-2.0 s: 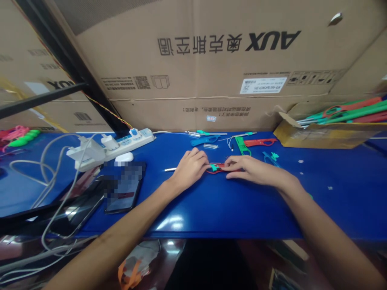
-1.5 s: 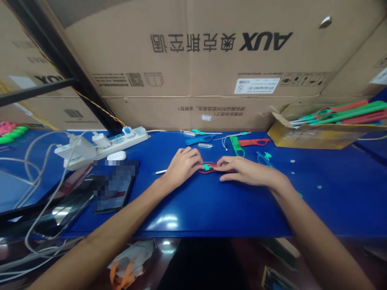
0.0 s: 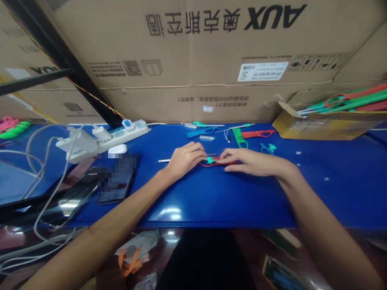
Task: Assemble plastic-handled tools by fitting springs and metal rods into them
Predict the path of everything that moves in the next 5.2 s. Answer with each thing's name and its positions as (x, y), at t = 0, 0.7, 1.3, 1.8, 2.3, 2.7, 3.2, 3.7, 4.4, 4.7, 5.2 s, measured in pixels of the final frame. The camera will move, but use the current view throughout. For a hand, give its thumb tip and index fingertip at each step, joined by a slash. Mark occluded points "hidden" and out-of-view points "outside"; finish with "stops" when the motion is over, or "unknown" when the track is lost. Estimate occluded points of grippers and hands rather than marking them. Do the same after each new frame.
left hand: (206, 157)/(206, 158) (206, 159)/(207, 159) (195, 158)/(195, 158) (195, 158)/(195, 161) (195, 158)/(196, 159) (194, 158)/(196, 159) (194, 157)/(196, 158) (194, 157)/(195, 157) (194, 154)/(194, 150) (189, 143)/(190, 143) (183, 147)/(191, 153)
right hand: (224, 170)/(214, 168) (223, 171)/(213, 167) (212, 167)/(206, 165) (213, 163)/(205, 162) (214, 162)/(205, 162) (214, 162)/(205, 161) (213, 163)/(205, 163) (213, 163)/(204, 162) (257, 126)/(251, 123) (308, 121)/(307, 120) (333, 118)/(346, 119)

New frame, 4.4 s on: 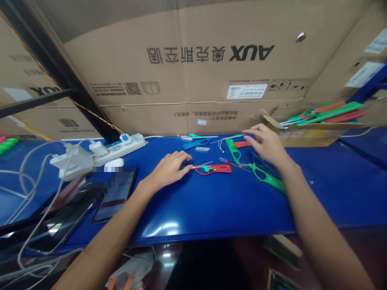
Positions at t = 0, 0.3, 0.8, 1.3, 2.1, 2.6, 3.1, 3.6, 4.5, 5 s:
small clear plastic cartridge: (203, 149) (203, 149) (203, 149) (203, 149) (202, 150) (211, 127) (197, 149) (196, 162) (200, 166) (201, 165)
left hand: (191, 165)/(191, 161) (186, 155)/(186, 155) (180, 159)/(188, 164) (204, 127)/(207, 134) (203, 152)/(203, 150) (212, 135)/(207, 133) (200, 153)/(195, 152) (199, 164)/(197, 162) (201, 166)/(202, 165) (202, 165)/(202, 164)
right hand: (246, 137)/(242, 134) (289, 131)/(288, 131) (308, 129)/(318, 130) (289, 131)/(290, 135) (286, 153)/(287, 156) unknown

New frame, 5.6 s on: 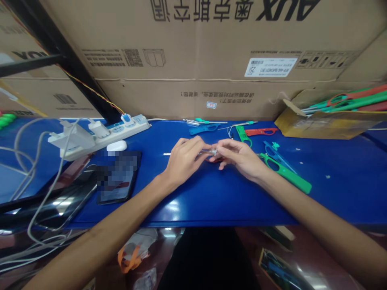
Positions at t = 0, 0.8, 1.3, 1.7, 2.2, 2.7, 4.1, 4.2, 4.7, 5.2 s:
small clear plastic cartridge: (210, 151) (212, 149) (220, 148) (236, 154) (223, 160) stops
left hand: (211, 152)/(210, 150) (212, 152)/(214, 147) (216, 153)/(224, 140) (216, 158)/(215, 152) (211, 155)/(213, 155) (212, 156)/(213, 159) (213, 158)/(213, 161) stops
right hand: (217, 149)/(216, 150) (221, 147)/(217, 146) (216, 157)/(210, 156) (238, 163)/(233, 160) (228, 163)/(224, 162) (224, 161)/(225, 161) stops

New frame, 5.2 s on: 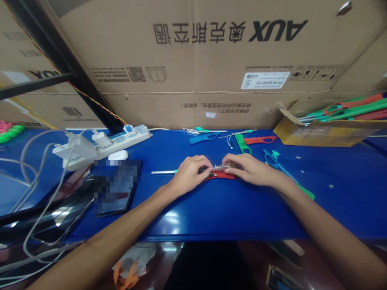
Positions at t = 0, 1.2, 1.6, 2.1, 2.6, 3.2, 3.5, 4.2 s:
red handle half with metal rod and green trigger: (212, 175) (212, 175) (209, 172) (206, 171) (209, 171) (210, 167) stops
left hand: (212, 168)/(213, 172) (212, 168)/(213, 171) (216, 179)/(213, 169) (210, 178)/(207, 170) (210, 176)/(215, 169) (209, 173)/(211, 156) (204, 169)/(203, 164) (203, 166)/(201, 165)
right hand: (224, 170)/(224, 170) (221, 169)/(221, 169) (222, 169)/(221, 168) (224, 168)/(216, 169) (226, 166)/(216, 166) (227, 162)/(219, 162) (228, 160)/(219, 156) (222, 166)/(212, 165)

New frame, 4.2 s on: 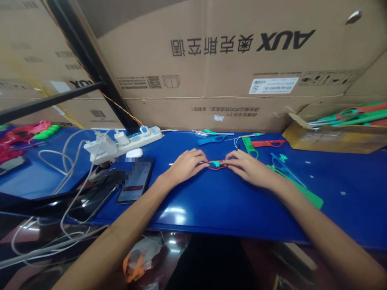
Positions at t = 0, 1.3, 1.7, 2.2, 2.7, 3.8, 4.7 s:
red plastic handle cover: (267, 143) (267, 143) (267, 143) (267, 143) (267, 143) (230, 145) (226, 160)
left hand: (210, 166)/(208, 165) (210, 164)/(210, 163) (210, 164)/(210, 163) (202, 155)/(203, 151) (189, 141)/(190, 140) (205, 153)/(209, 150) (205, 162)/(202, 161)
right hand: (228, 167)/(219, 165) (227, 166)/(223, 162) (227, 163)/(221, 162) (228, 156)/(222, 148) (228, 124)/(225, 126) (236, 148)/(243, 137) (229, 163)/(223, 157)

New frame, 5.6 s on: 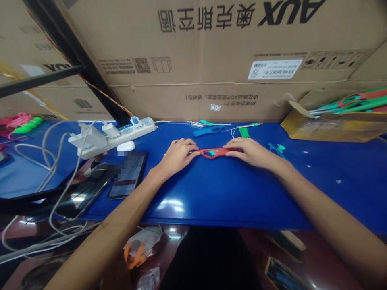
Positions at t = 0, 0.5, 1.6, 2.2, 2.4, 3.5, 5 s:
red handle half with metal rod and green trigger: (212, 155) (211, 155) (228, 147) (226, 152) (224, 154) (212, 145) (209, 161)
red plastic handle cover: (221, 151) (221, 152) (236, 146) (234, 150) (232, 152) (222, 142) (221, 160)
left hand: (200, 152)/(199, 152) (201, 152)/(200, 154) (209, 150)/(209, 136) (209, 154)/(206, 150) (211, 155)/(209, 149) (203, 148)/(203, 142) (208, 163)/(214, 156)
right hand: (225, 153)/(220, 151) (226, 155)/(222, 152) (236, 148)/(238, 149) (238, 152)/(238, 153) (235, 152)/(237, 154) (234, 147)/(234, 146) (335, 177)/(332, 180)

